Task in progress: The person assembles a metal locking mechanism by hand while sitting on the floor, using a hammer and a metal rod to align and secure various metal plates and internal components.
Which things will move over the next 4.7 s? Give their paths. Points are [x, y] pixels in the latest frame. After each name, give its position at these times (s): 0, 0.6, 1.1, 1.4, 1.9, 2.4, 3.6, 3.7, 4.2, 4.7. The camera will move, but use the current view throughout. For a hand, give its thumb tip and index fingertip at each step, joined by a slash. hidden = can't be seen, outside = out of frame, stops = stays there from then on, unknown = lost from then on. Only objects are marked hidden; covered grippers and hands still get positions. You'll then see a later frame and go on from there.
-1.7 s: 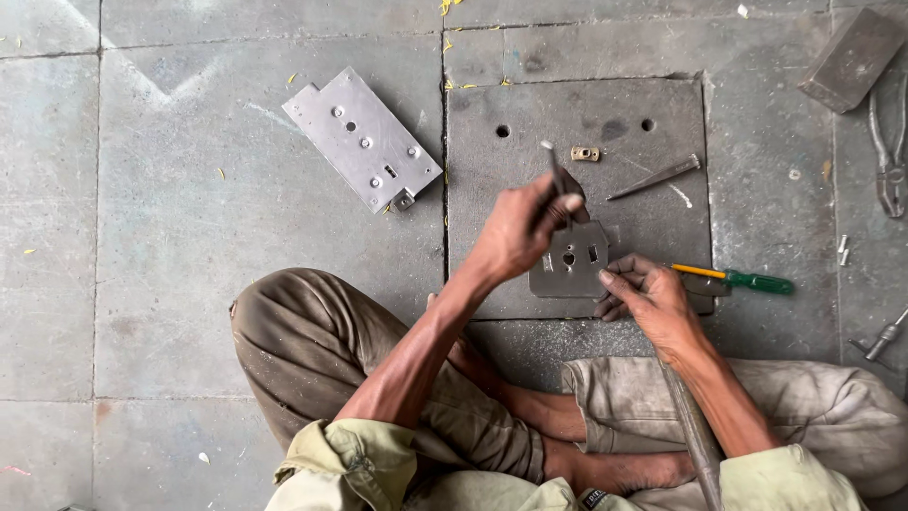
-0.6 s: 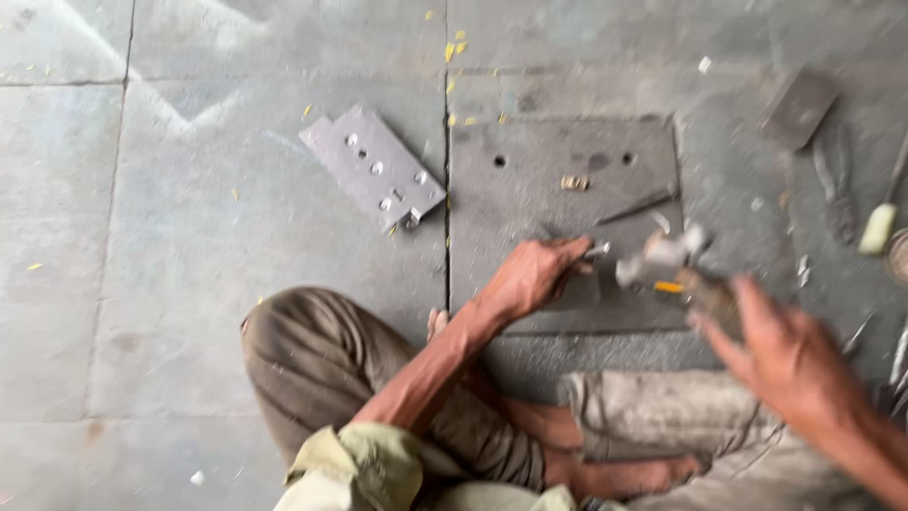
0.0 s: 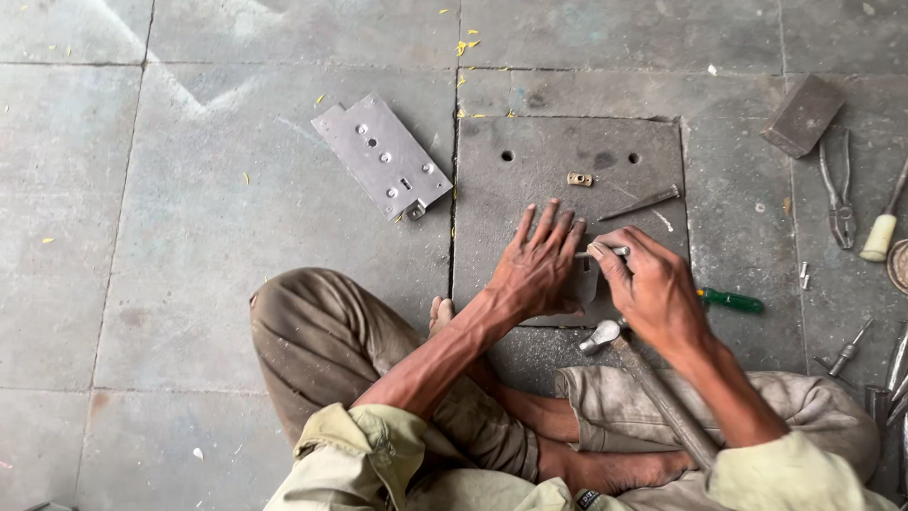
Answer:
rounded square steel lock plate: [582, 284] [636, 353] [553, 287] [546, 282] [547, 280] [550, 289] [535, 293] [558, 313] [556, 295] [559, 306]
thin pointed metal rod: [603, 253] [796, 279] [700, 343] [677, 321] [677, 329] [598, 339] [624, 376] [640, 341] [677, 343] [620, 321]
left hand: [584, 318]/[580, 215] [622, 400]/[647, 310] [501, 238]/[579, 216] [494, 233]/[568, 214] [499, 232]/[576, 220] [522, 237]/[570, 232] [526, 253]/[560, 234] [541, 258]/[581, 241] [519, 236]/[591, 229] [540, 254]/[589, 248]
right hand: [597, 253]/[599, 246] [734, 288]/[731, 286] [803, 383]/[757, 351] [769, 349]/[741, 350] [733, 355]/[729, 350] [596, 336]/[604, 329] [742, 356]/[707, 359] [751, 354]/[712, 357] [773, 353]/[727, 362] [634, 340]/[634, 339]

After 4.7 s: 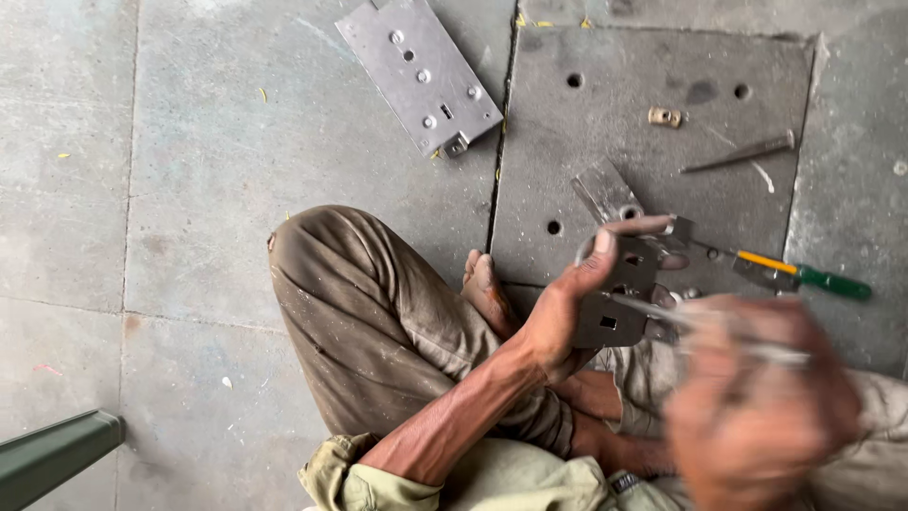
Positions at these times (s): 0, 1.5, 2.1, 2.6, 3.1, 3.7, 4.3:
rounded square steel lock plate: [619, 291] [545, 213] [556, 196] [595, 196] [605, 210] [600, 192] [603, 200]
thin pointed metal rod: [702, 326] hidden hidden [843, 296] stops
ball-peen hammer with wooden handle: [738, 374] [738, 374] [738, 374] [775, 389] outside outside [732, 249]
dark tapered steel punch: [741, 153] [729, 149] outside stops
green and yellow screwdriver: [790, 268] [790, 268] [815, 241] outside stops
small dark oval plate with hole: [766, 275] [766, 275] [817, 242] [846, 268] stops
left hand: [608, 232]/[668, 222] [516, 169]/[541, 154] [541, 184]/[538, 172] [577, 190]/[540, 186] [576, 197]/[560, 206] [570, 186]/[552, 185] [574, 184]/[558, 183]
right hand: [723, 359]/[714, 347] [749, 170]/[751, 136] [764, 262]/[795, 235] [693, 392]/[715, 331] [722, 318]/[716, 300] [755, 301]/[756, 299] [716, 289]/[732, 270]

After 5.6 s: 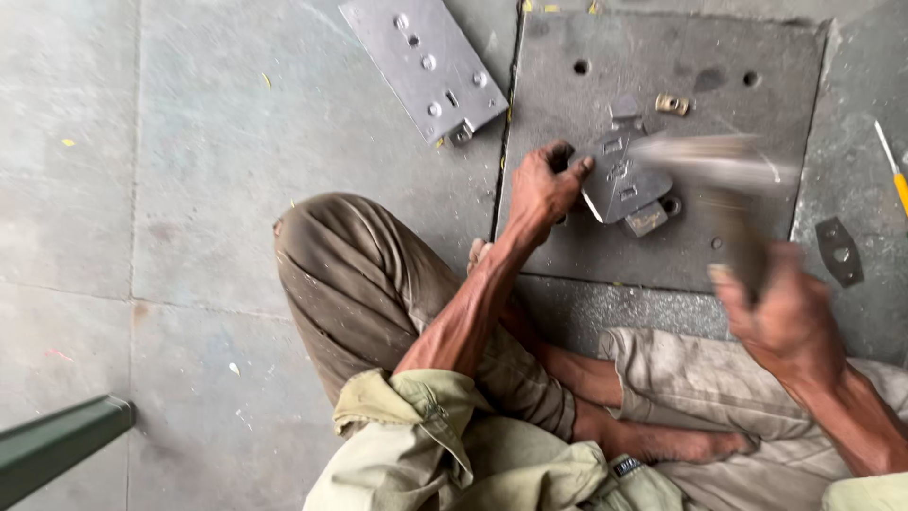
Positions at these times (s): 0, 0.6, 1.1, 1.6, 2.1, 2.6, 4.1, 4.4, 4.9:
rounded square steel lock plate: [621, 173] [624, 174] [615, 185] [614, 183] [617, 188] [623, 204] [627, 193] [623, 197] [624, 188]
ball-peen hammer with wooden handle: [741, 234] [828, 305] [802, 295] [711, 241] [714, 227] [704, 241] [717, 254] [724, 249] [709, 252]
left hand: [588, 165]/[566, 154] [598, 183]/[590, 177] [568, 170]/[561, 169] [587, 178]/[569, 172] [587, 173]/[572, 166] [587, 169]/[577, 163] [587, 160]/[578, 163] [586, 168]/[575, 168] [582, 167]/[574, 174]
right hand: [724, 277]/[757, 253] [801, 340]/[808, 350] [780, 329]/[794, 330] [718, 279]/[732, 230] [721, 278]/[730, 229] [714, 278]/[717, 233] [734, 299]/[730, 250] [740, 295]/[734, 253] [728, 304]/[720, 256]

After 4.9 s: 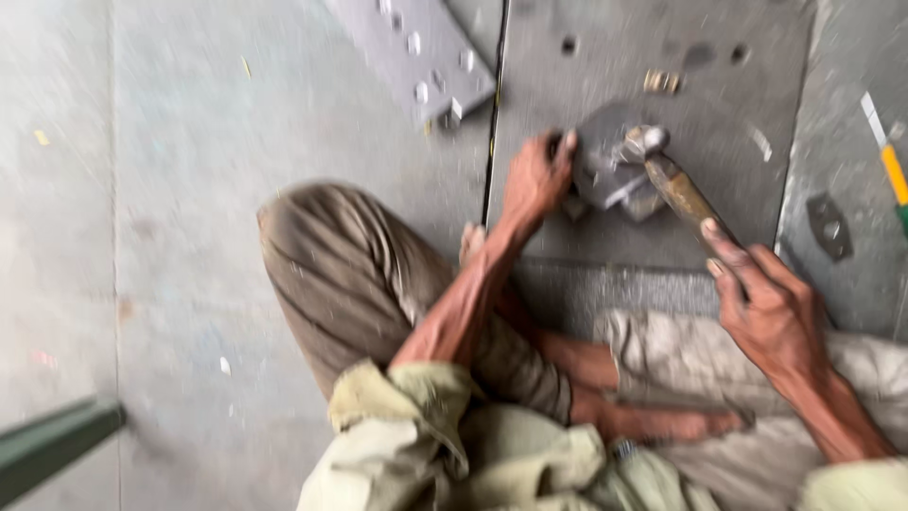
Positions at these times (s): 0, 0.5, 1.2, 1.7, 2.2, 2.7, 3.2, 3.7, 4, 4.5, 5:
rounded square steel lock plate: [616, 159] [621, 167] [652, 171] [656, 170] [632, 170] [611, 87] [626, 171] [612, 173] [614, 171] [617, 159] [617, 159]
thin pointed metal rod: [815, 266] [815, 266] [815, 266] [815, 266] [815, 266] [815, 266] [802, 263] [756, 169] [708, 159] [654, 153] [670, 179]
ball-peen hammer with wooden handle: [702, 220] [707, 215] [716, 365] [689, 371] [689, 371] [689, 371] [689, 371] [689, 371] [689, 371] [689, 371] [891, 323]
small steel ring: hidden hidden hidden hidden [676, 212] [632, 176] hidden hidden hidden hidden hidden
left hand: [573, 139]/[564, 146] [583, 145]/[577, 152] [616, 210]/[621, 184] [601, 192]/[593, 150] [595, 154]/[556, 141] [562, 112]/[562, 127] [591, 174]/[576, 166] [580, 177]/[560, 165] [586, 175]/[567, 162] [632, 183]/[651, 157] [630, 202]/[651, 175]
right hand: [719, 274]/[712, 226] [713, 265]/[712, 217] [729, 408]/[728, 370] [784, 290]/[800, 271] [656, 221]/[667, 188] [627, 198]/[641, 165] [804, 278]/[819, 266] [783, 161]/[767, 169] [723, 154]/[718, 161] [685, 215]/[717, 171] [795, 324]/[835, 253]

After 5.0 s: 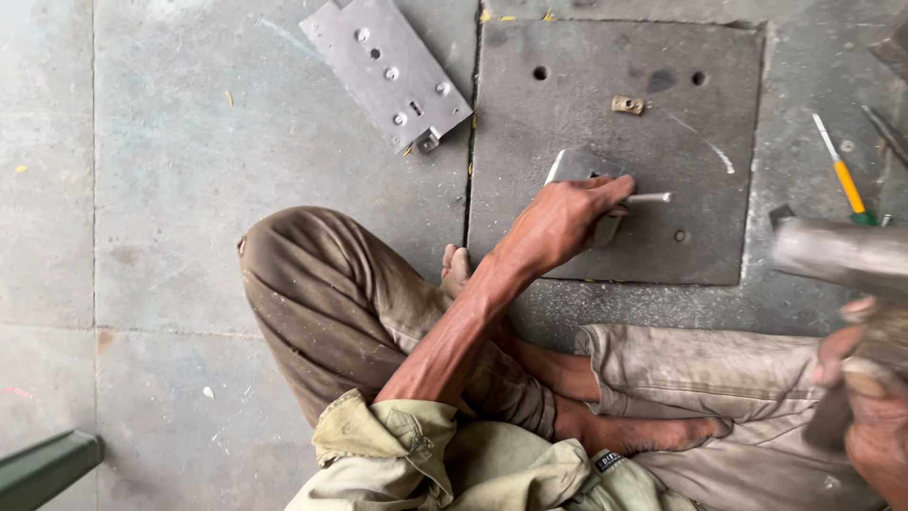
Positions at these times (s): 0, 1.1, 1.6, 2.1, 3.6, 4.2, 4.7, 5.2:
rounded square steel lock plate: [585, 173] [603, 196] [612, 198] [612, 198] [670, 241] [575, 176] [565, 188] [578, 179]
thin pointed metal rod: [641, 199] [562, 58] [618, 116] [617, 124] [603, 142] [646, 308] stops
ball-peen hammer with wooden handle: [858, 334] [669, 240] [668, 243] [666, 244] [740, 303] [874, 315] [753, 210] [671, 208]
left hand: [606, 216]/[625, 189] [577, 124]/[578, 116] [612, 166]/[604, 163] [613, 170]/[605, 166] [614, 175]/[616, 175] [567, 176]/[560, 176] [534, 166]/[524, 169] [550, 161]/[537, 155]
right hand: [769, 334]/[803, 265] [641, 204]/[669, 180] [642, 203]/[671, 180] [642, 201]/[672, 178] [703, 256]/[730, 241] [876, 249]/[884, 237] [720, 224]/[749, 208] [665, 243]/[669, 186]

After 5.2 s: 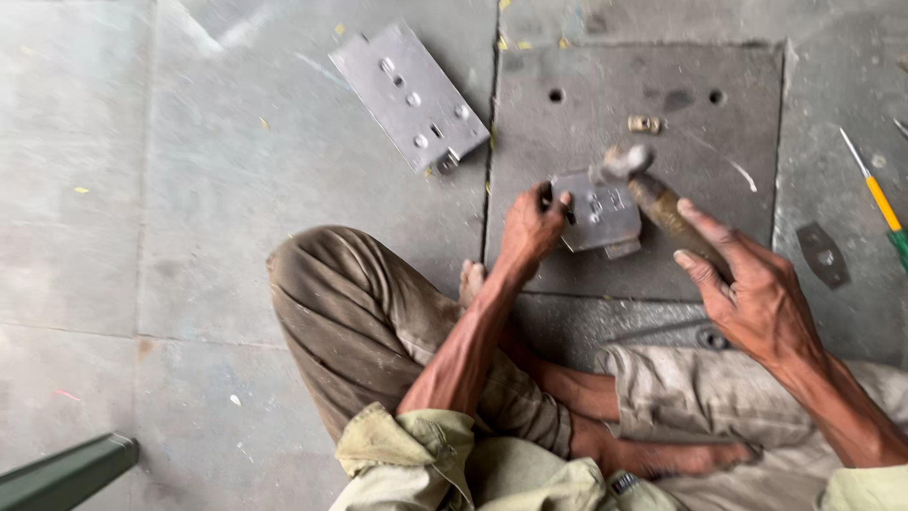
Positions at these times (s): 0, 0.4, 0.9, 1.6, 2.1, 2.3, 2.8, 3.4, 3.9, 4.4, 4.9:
rounded square steel lock plate: [596, 209] [597, 208] [610, 221] [604, 212] [611, 218] [609, 202] [594, 206] [589, 210] [600, 208] [599, 187] [613, 218]
ball-peen hammer with wooden handle: [684, 234] [679, 240] [685, 237] [678, 250] [679, 247] [664, 252] [653, 259] [652, 238] [675, 230] [750, 235] [750, 235]
small brass lock cam: [644, 124] [644, 124] [644, 124] [644, 124] [644, 124] [644, 124] [644, 124] [644, 124] [644, 124] [661, 122] [605, 195]
left hand: [568, 191]/[556, 186] [568, 198]/[552, 190] [575, 190]/[558, 184] [574, 202]/[564, 199] [581, 193]/[565, 188] [578, 192]/[567, 191] [571, 200]/[554, 195] [560, 201]/[551, 197] [570, 202]/[559, 199] [581, 211]/[574, 165] [592, 208]/[594, 197]
right hand: [681, 268]/[682, 214] [685, 265]/[690, 214] [681, 261]/[678, 211] [699, 274]/[701, 228] [701, 277]/[694, 233] [701, 272]/[696, 235] [701, 287]/[686, 242] [690, 287]/[670, 244] [699, 274]/[689, 225] [673, 143]/[675, 118] [614, 229]/[620, 215]

